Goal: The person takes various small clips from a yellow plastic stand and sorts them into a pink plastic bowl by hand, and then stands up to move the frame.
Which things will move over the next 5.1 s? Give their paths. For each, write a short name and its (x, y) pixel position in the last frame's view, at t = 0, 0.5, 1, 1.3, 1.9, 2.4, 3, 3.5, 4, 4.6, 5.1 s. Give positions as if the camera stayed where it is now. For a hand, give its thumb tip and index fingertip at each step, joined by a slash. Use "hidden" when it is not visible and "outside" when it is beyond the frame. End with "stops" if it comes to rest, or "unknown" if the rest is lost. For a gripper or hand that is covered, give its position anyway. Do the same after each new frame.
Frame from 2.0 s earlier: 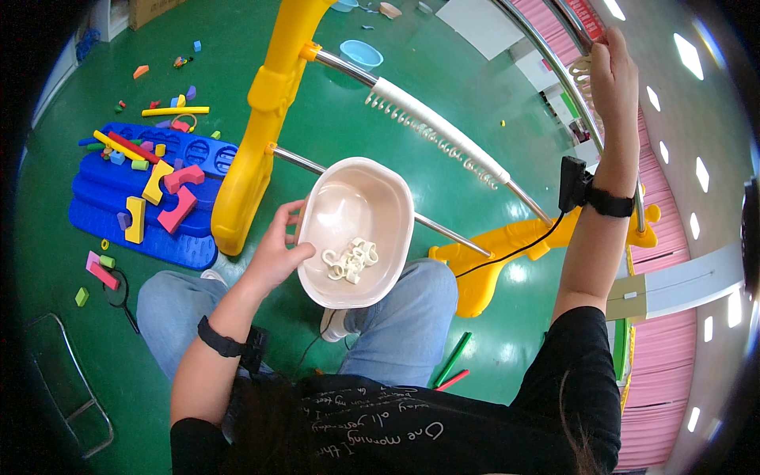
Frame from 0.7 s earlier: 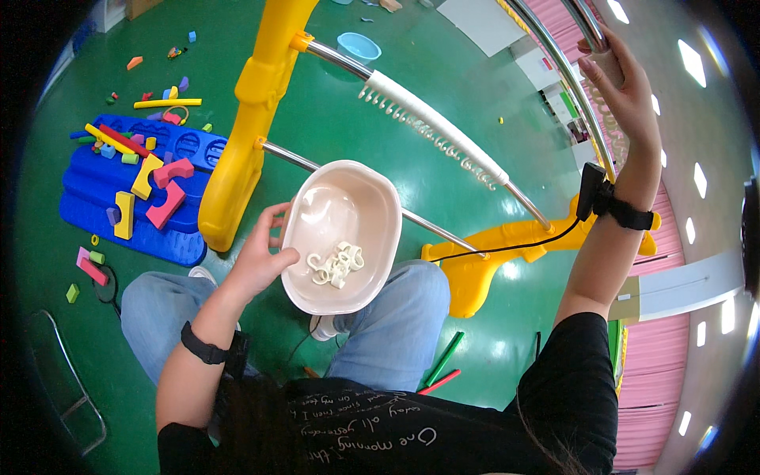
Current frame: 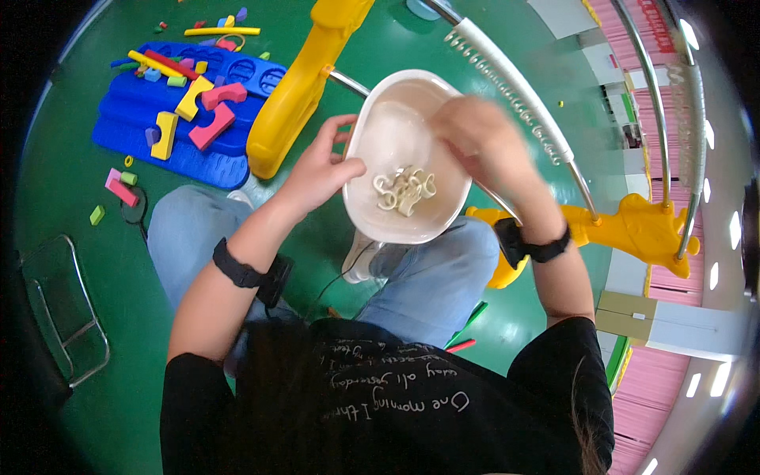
pale pink plastic bowl: (407, 156) (405, 156) (405, 159) (407, 150) (406, 161) (409, 166) (408, 169) (405, 169) (403, 170) (402, 172) (407, 167)
small white plastic hook: hidden hidden hidden (396, 192) (667, 81) (690, 63) (679, 61) (677, 58) (677, 58) (665, 51) (677, 55)
right hand: (453, 143)/(442, 126) (396, 213)/(382, 192) (391, 212)/(379, 196) (393, 199)/(378, 187) (675, 93)/(679, 72) unknown

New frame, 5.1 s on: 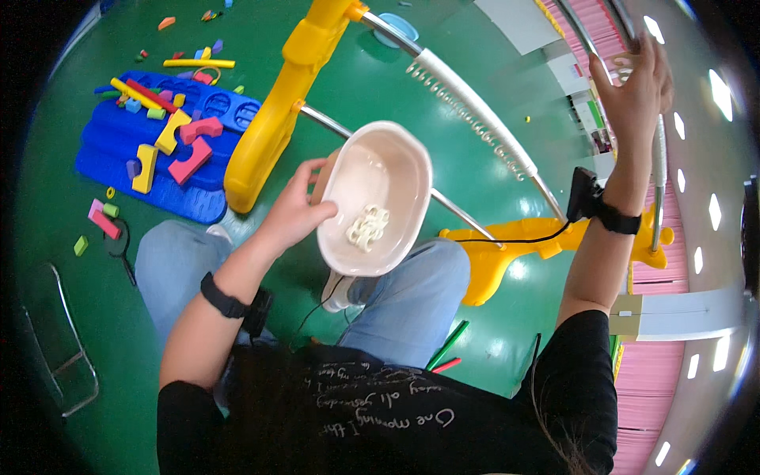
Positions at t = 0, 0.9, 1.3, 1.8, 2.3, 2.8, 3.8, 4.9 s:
small white plastic hook: hidden (392, 198) (402, 180) (399, 181) (409, 171) (634, 63) (621, 50) (615, 47)
right hand: (593, 57)/(627, 35) (394, 215)/(391, 188) (399, 197)/(397, 179) (408, 195)/(400, 173) (413, 183)/(415, 164) (647, 82)/(652, 65) (628, 30)/(623, 14) (603, 41)/outside

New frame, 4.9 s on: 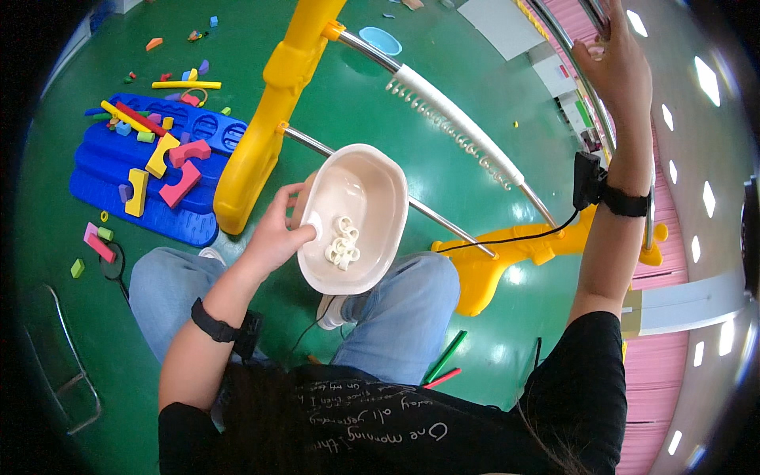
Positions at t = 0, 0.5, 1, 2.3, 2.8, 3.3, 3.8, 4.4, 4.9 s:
pale pink plastic bowl: (353, 220) (352, 217) (357, 201) (362, 208) (366, 211) (371, 211) (365, 213) (364, 214) (358, 211)
small white plastic hook: hidden hidden hidden (385, 215) (384, 217) (390, 204) (611, 50) (619, 38) (604, 42)
left hand: (313, 232)/(303, 189) (311, 232)/(304, 182) (313, 219)/(304, 173) (317, 222)/(309, 175) (319, 227)/(315, 177) (322, 228)/(319, 176) (316, 233)/(312, 178) (315, 232)/(311, 179) (310, 230)/(305, 179)
right hand: (585, 42)/outside (568, 53)/(615, 13) (377, 230)/(360, 203) (388, 223)/(394, 207) (386, 227)/(393, 211) (395, 219)/(400, 202) (607, 57)/(630, 48) (608, 35)/(616, 24) (609, 34)/(617, 21)

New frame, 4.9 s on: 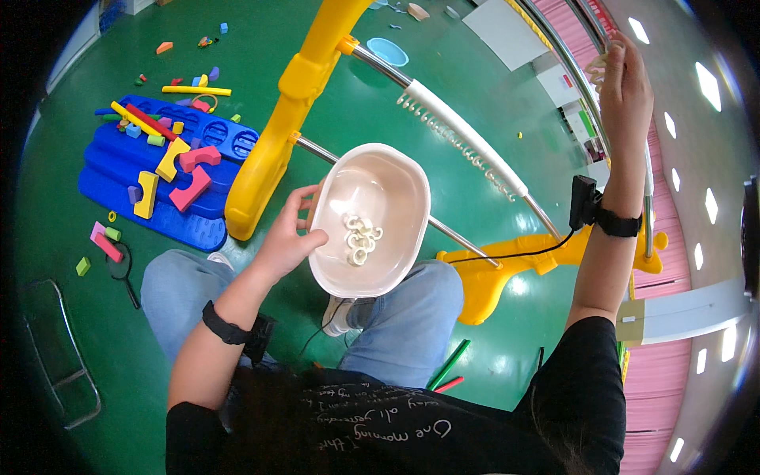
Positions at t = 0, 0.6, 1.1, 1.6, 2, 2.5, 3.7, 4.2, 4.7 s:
left hand: (323, 237)/(318, 188) (322, 240)/(318, 190) (327, 242)/(323, 192) (324, 241)/(321, 192) (325, 240)/(320, 191) (325, 239)/(321, 187) (336, 226)/(325, 188) stops
right hand: (606, 50)/(614, 37) (572, 49)/(598, 30) (593, 57)/(610, 50) (593, 58)/(607, 50) (598, 54)/(610, 42) (582, 74)/(606, 57) (372, 242)/(374, 231) (373, 251)/(373, 239) (383, 252)/(378, 232)

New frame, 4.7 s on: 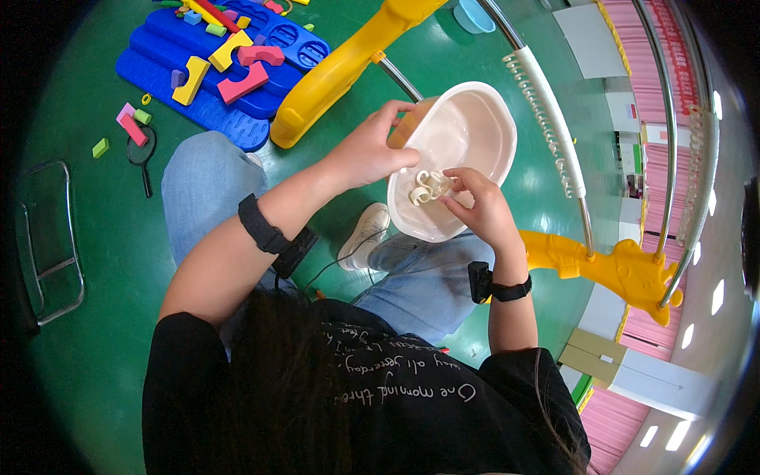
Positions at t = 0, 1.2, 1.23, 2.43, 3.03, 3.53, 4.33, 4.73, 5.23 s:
pale pink plastic bowl: (452, 159) (452, 159) (452, 159) (446, 153) (434, 161) (431, 163) (431, 165) (429, 163) (424, 161)
small white plastic hook: hidden hidden hidden (440, 201) (664, 129) (678, 119) (697, 106) stops
left hand: (414, 156)/(411, 113) (414, 154)/(410, 111) (413, 153)/(410, 110) (410, 149)/(405, 109) (387, 161)/(388, 112) (388, 158)/(385, 114) (390, 162)/(387, 116) (388, 160)/(385, 115) (385, 159)/(380, 112)
right hand: (448, 199)/(450, 177) (457, 205)/(445, 184) (457, 205)/(445, 184) (448, 211)/(441, 196) (672, 137)/(675, 130) (717, 98)/(711, 99) unknown

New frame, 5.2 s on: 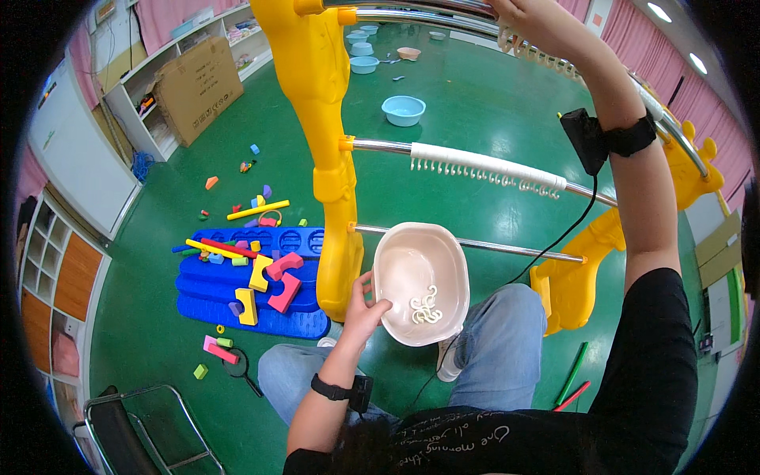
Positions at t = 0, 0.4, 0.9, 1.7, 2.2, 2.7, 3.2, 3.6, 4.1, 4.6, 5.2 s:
pale pink plastic bowl: (420, 284) (422, 282) (426, 281) (423, 282) (395, 256) (398, 257) (407, 264) (405, 267) stops
left hand: (390, 303)/(371, 273) (390, 301)/(372, 271) (394, 302)/(375, 271) (391, 302)/(373, 272) (366, 286)/(344, 258) (366, 285)/(349, 261) (375, 284)/(355, 263) (374, 285)/(354, 266) (370, 290)/(351, 270) (373, 289)/(354, 269) (376, 288)/(356, 269)
right hand: outside/(509, 20) outside/(493, 4) outside/(497, 5) (496, 54)/(498, 34) (420, 278)/(411, 261) (420, 287)/(405, 276) (426, 297)/(414, 286) (420, 294)/(412, 287) (420, 295)/(407, 287) (428, 279)/(418, 269) (569, 185)/(577, 179)

